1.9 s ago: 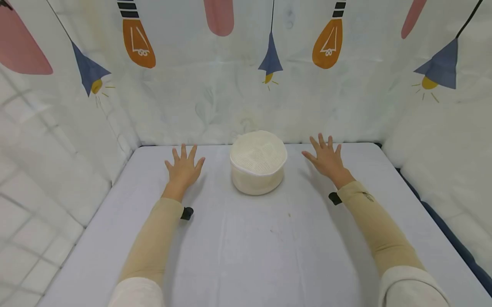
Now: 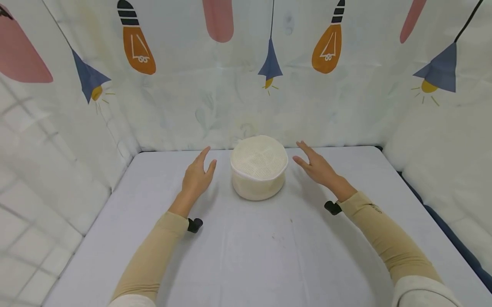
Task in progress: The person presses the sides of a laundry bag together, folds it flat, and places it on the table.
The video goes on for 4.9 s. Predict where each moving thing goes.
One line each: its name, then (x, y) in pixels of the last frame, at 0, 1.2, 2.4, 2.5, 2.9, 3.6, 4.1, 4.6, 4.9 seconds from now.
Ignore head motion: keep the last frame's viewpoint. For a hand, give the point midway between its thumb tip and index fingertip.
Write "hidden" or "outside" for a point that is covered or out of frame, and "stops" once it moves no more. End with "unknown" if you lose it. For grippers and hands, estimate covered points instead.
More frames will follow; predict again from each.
left hand: (204, 154) (216, 157) (224, 158) (224, 158) (225, 160) (224, 162) stops
right hand: (289, 151) (283, 151) (278, 157) (277, 157) (277, 158) (275, 159) (276, 161) stops

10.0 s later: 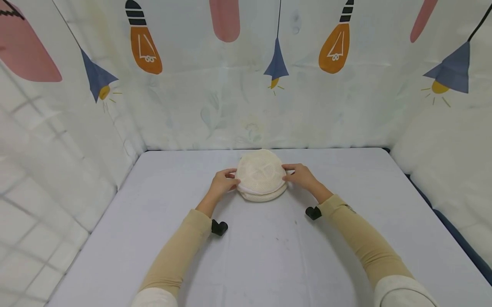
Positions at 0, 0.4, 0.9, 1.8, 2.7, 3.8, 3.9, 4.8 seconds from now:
left hand: (231, 176) (231, 177) (231, 177) (230, 176) (232, 173) (242, 174) (242, 175) unknown
right hand: (276, 172) (276, 173) (275, 173) (276, 171) (272, 170) (258, 174) stops

